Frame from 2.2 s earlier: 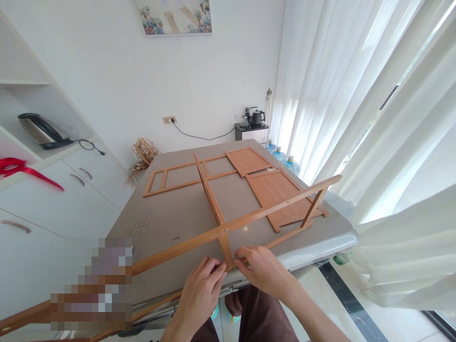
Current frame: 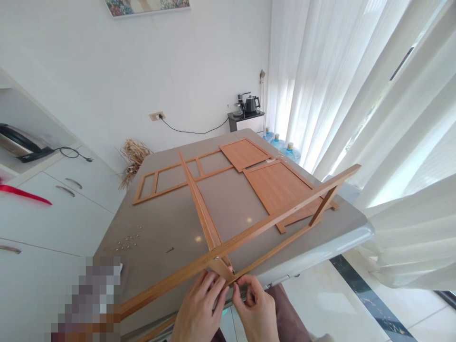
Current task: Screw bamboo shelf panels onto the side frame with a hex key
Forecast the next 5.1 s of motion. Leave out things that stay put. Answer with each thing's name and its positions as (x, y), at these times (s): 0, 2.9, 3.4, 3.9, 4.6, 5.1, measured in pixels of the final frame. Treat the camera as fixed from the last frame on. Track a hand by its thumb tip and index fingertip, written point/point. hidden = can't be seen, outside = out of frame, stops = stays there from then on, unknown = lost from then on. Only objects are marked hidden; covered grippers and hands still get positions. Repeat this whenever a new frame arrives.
bamboo shelf panel: (203, 214) hidden (207, 216) (210, 207) stops
long bamboo side frame: (210, 257) hidden (234, 281) (223, 257) (220, 250) (219, 247)

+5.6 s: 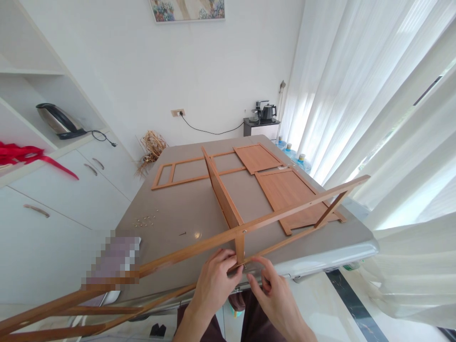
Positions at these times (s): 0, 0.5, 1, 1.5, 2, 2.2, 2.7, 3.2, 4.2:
metal hex key: hidden hidden hidden hidden hidden hidden hidden (269, 275) (250, 272)
right hand: (251, 274)/(251, 259) (249, 271)/(248, 271) (249, 270)/(246, 271) (248, 268)/(248, 270) (248, 269)/(252, 272) (247, 269)/(251, 274) (250, 269)/(244, 270) (272, 282)/(265, 269) (257, 268)/(255, 277)

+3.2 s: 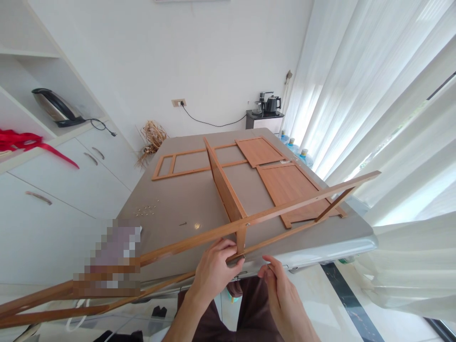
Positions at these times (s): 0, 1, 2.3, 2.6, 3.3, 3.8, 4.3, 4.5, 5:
long bamboo side frame: (230, 228) (231, 227) (231, 230) (229, 235) (224, 240) (228, 232) (230, 230) stops
metal hex key: (269, 266) (250, 263) stops
right hand: (271, 273)/(264, 261) (257, 260)/(255, 268) (256, 258)/(254, 266) (257, 256)/(253, 262) (251, 265)/(252, 262) (250, 268)/(248, 266) stops

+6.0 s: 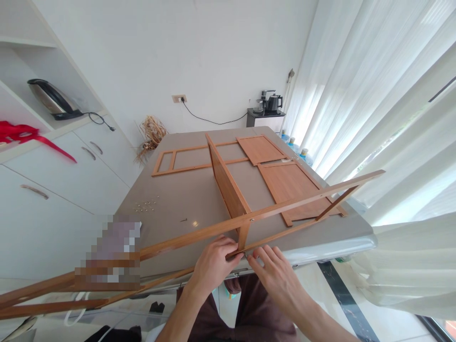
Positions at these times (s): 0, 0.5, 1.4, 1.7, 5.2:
left hand: (240, 254)/(245, 253) (240, 252)/(244, 251) (247, 245)/(212, 192) (264, 249)/(248, 184) unknown

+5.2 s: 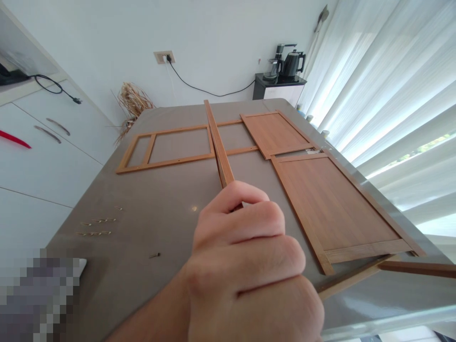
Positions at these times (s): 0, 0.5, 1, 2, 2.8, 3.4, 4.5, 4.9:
long bamboo side frame: hidden hidden (331, 332) outside outside stops

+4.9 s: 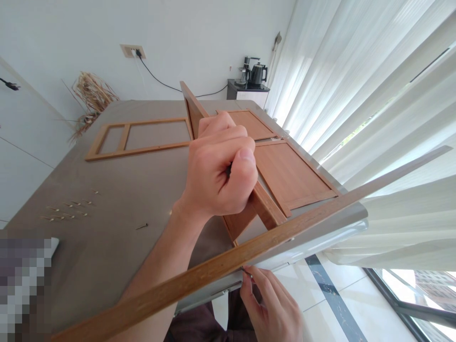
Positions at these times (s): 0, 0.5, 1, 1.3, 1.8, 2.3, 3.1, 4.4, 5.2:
bamboo shelf panel: (237, 190) (240, 185) (245, 179) (247, 178) (247, 183) (244, 184) (242, 183) (246, 187) (243, 185)
left hand: (263, 144)/(233, 178) (261, 144)/(233, 179) (265, 151)/(235, 184) (263, 159)/(242, 188) (262, 156)/(238, 187) (259, 157)/(241, 188) (260, 161)/(231, 182) (259, 155)/(229, 179) (247, 152)/(232, 182)
right hand: (250, 279)/(243, 270) (248, 279)/(241, 267) (246, 277)/(239, 267) (248, 278)/(240, 268) (249, 266)/(244, 265) (252, 266)/(245, 270) (252, 263)/(246, 268) (250, 278)/(238, 273) (249, 282)/(235, 272)

